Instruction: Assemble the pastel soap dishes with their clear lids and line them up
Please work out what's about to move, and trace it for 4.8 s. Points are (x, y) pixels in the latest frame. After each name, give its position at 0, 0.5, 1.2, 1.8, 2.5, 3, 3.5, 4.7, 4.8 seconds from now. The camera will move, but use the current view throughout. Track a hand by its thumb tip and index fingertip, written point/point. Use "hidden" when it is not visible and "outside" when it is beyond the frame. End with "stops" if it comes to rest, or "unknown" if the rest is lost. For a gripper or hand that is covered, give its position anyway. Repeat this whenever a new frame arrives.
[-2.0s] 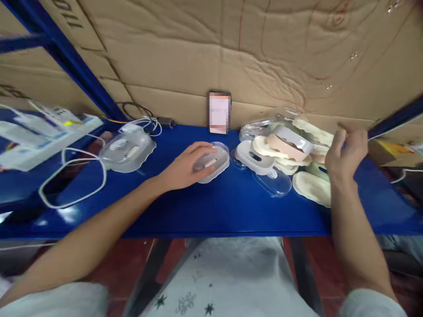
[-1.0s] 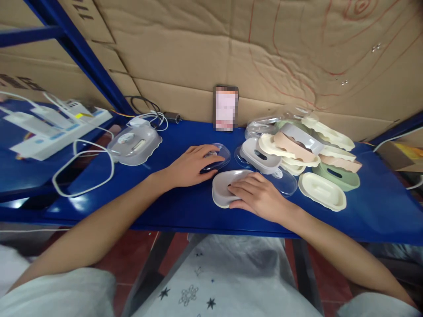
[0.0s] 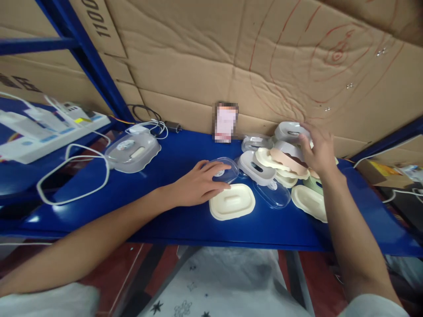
clear oval lid: (222, 170) (236, 155) (269, 136) (263, 146) stops
cream soap dish base: (232, 202) (225, 201) (249, 182) (304, 146) (312, 155) (312, 155) (312, 155) hidden hidden
clear oval lid: (132, 147) (132, 147) (132, 147) (137, 145) (206, 166) (199, 154) (210, 165) stops
grey slotted soap dish insert: (133, 153) (133, 153) (133, 153) (136, 153) (205, 171) (213, 183) (228, 191) (321, 156) (321, 156)
cream soap dish base: (137, 154) (137, 154) (137, 154) (167, 161) (202, 170) (214, 185) (222, 211) (238, 195) (243, 191)
left hand: (220, 188)/(231, 189) (246, 161)/(252, 147) (274, 136)/(276, 127) (176, 136)/(159, 127) (210, 179)/(217, 160) (205, 161)/(202, 149) (210, 176)/(215, 161) (227, 208)/(227, 205) (230, 205)/(230, 201)
right hand: (301, 136)/(298, 126) (233, 217)/(228, 212) (260, 198)/(250, 190) (317, 152)/(310, 148) (282, 172)/(279, 161) (225, 210)/(219, 186) (236, 214)/(229, 194) (329, 152)/(326, 141) (322, 166)/(313, 146)

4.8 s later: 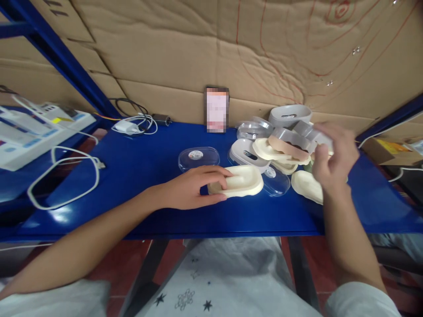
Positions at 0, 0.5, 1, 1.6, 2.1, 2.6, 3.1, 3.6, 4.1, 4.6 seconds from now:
clear oval lid: (199, 159) (199, 159) (217, 155) (260, 121) (253, 117) (253, 120) stops
cream soap dish base: (238, 181) (247, 166) (301, 120) (287, 115) (282, 115) (275, 118) stops
grey slotted soap dish insert: (249, 154) (249, 154) (249, 154) (249, 154) (249, 154) (232, 160) (229, 181) (216, 159) (223, 170) (227, 175)
cream soap dish base: (265, 149) (265, 149) (265, 149) (265, 149) (265, 149) (268, 157) (262, 159) (216, 191) (225, 195) (231, 191)
left hand: (225, 196)/(225, 192) (224, 183)/(232, 171) (219, 167)/(218, 150) (284, 125)/(294, 107) (271, 127)/(274, 104) (229, 176)/(236, 170) (227, 195)/(232, 191) (216, 165)/(215, 162) (232, 188)/(231, 177) (225, 191)/(231, 183)
right hand: (323, 148)/(313, 126) (256, 184)/(249, 180) (311, 133)/(310, 123) (305, 136)/(309, 121) (288, 145)/(288, 130) (258, 169)/(255, 155) (256, 175)/(248, 163) (235, 204)/(222, 192) (233, 196)/(228, 189) (242, 194)/(228, 185)

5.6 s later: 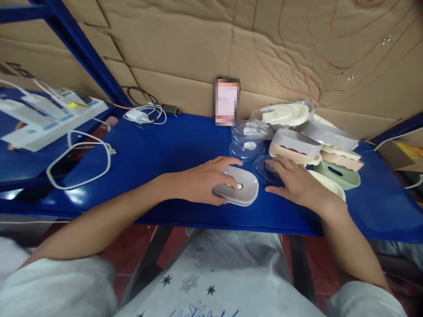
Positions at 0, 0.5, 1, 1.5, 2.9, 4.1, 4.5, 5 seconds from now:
clear oval lid: (260, 115) (260, 115) (260, 115) (260, 115) (260, 115) (260, 115) (223, 134) (218, 132)
grey slotted soap dish insert: (236, 186) (241, 184) (233, 181) (195, 152) (152, 160) stops
cream soap dish base: (239, 187) (241, 183) (233, 180) (192, 151) (155, 160) stops
clear oval lid: (269, 170) (244, 177) (234, 174) (195, 147) (148, 154) stops
cream soap dish base: (329, 186) (329, 186) (329, 186) hidden (239, 182) (232, 177) (232, 177) (229, 173)
grey slotted soap dish insert: (297, 143) (297, 143) (297, 143) (297, 143) (277, 150) (235, 174) (231, 177) (229, 173)
left hand: (224, 200)/(237, 191) (233, 200)/(252, 167) (230, 195)/(240, 160) (187, 161)/(197, 131) (227, 192)/(246, 167) (227, 193)/(236, 166) (229, 158)/(230, 135) (223, 149)/(219, 128)
right hand: (266, 185)/(265, 163) (253, 195)/(245, 176) (246, 194)/(233, 175) unknown

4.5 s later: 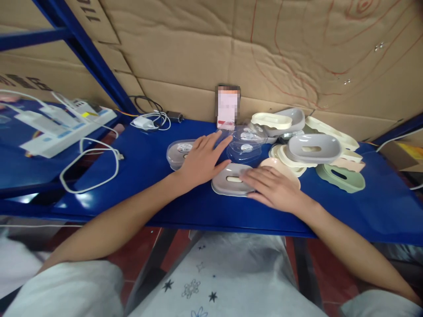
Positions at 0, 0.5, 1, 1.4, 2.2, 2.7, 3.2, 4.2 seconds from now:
clear oval lid: (247, 137) (247, 137) (247, 137) (247, 137) (247, 137) (247, 137) (247, 137) (241, 145)
clear oval lid: (225, 138) (218, 137) (213, 144) (202, 146) (236, 175) (235, 174) (215, 155) (198, 135)
cream soap dish base: (234, 180) (230, 176) (230, 175) (232, 181) (236, 180) (234, 179) (213, 160) (199, 141)
grey slotted soap dish insert: (233, 180) (230, 176) (229, 176) (231, 182) (236, 182) (235, 180) (215, 160) (198, 140)
pink slotted soap dish insert: (280, 171) (280, 171) (280, 171) (280, 171) (280, 171) (280, 171) (272, 171) (269, 170)
left hand: (231, 161)/(231, 139) (225, 153)/(221, 133) (227, 154)/(221, 138) (223, 152)/(207, 142) (225, 195)/(244, 177) (237, 195)/(243, 165) (213, 168)/(218, 147) (231, 162)/(236, 139)
right hand: (248, 195)/(239, 178) (249, 192)/(238, 183) (246, 194)/(236, 184) (249, 196)/(238, 190) (249, 196)/(242, 170) (246, 192)/(238, 170) (264, 176)/(258, 166) (260, 179)/(257, 168)

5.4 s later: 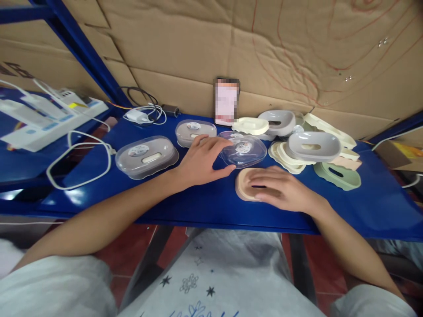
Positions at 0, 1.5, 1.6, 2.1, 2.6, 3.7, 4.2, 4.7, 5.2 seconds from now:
clear oval lid: (243, 149) (234, 140) (234, 140) (234, 140) (234, 140) (234, 140) (232, 140) (236, 146) (237, 146)
grey slotted soap dish insert: (314, 145) (314, 145) (314, 145) (314, 145) (314, 145) (271, 175) (297, 205) stops
pink slotted soap dish insert: (255, 184) (254, 188) (252, 189) (246, 181) (246, 190) (221, 182) (234, 179) (233, 177) (235, 175)
cream soap dish base: (291, 153) (301, 151) (311, 148) (287, 194) (244, 199) (223, 196) (235, 191) (228, 178) (231, 175)
left hand: (232, 165)/(232, 147) (239, 205)/(238, 193) (238, 204)/(236, 192) (238, 188)/(233, 184) (242, 209)/(246, 194) (222, 198)/(214, 190) (231, 195)/(231, 188) (230, 192)/(249, 166) (230, 191)/(244, 151)
right hand: (258, 193)/(247, 184) (298, 154)/(295, 140) (306, 151)/(307, 142) (274, 206)/(277, 199) (260, 203)/(256, 189) (267, 194)/(262, 181) (247, 158)/(239, 136) (251, 158)/(242, 143) (250, 159)/(241, 132)

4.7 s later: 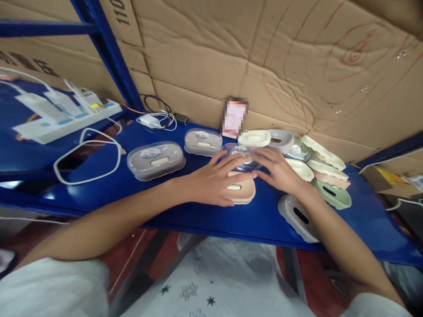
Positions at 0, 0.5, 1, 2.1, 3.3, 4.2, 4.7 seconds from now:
clear oval lid: (242, 158) (242, 158) (237, 179) (225, 183) (224, 185) (205, 178) (200, 177)
grey slotted soap dish insert: (157, 162) (157, 162) (157, 162) (157, 162) (157, 162) (161, 143) (160, 138)
cream soap dish base: (159, 162) (159, 162) (159, 162) (159, 162) (159, 162) (164, 144) (163, 138)
clear oval lid: (155, 156) (155, 156) (155, 156) (155, 156) (155, 156) (159, 137) (159, 133)
pink slotted soap dish insert: (237, 188) (237, 186) (237, 185) (225, 188) (225, 190) (206, 184) (200, 182)
cream soap dish base: (234, 188) (235, 185) (236, 185) (224, 186) (224, 189) (206, 183) (201, 181)
left hand: (232, 201)/(254, 178) (233, 200)/(249, 164) (228, 198)/(248, 163) (223, 205)/(233, 169) (225, 211)/(232, 175) (157, 150)/(166, 142) (193, 194)/(201, 179)
right hand: (255, 171)/(247, 156) (252, 172)/(247, 147) (247, 196)/(237, 172) (235, 199)/(226, 177) (236, 204)/(224, 185) (208, 153)/(208, 141) (260, 182)/(252, 171)

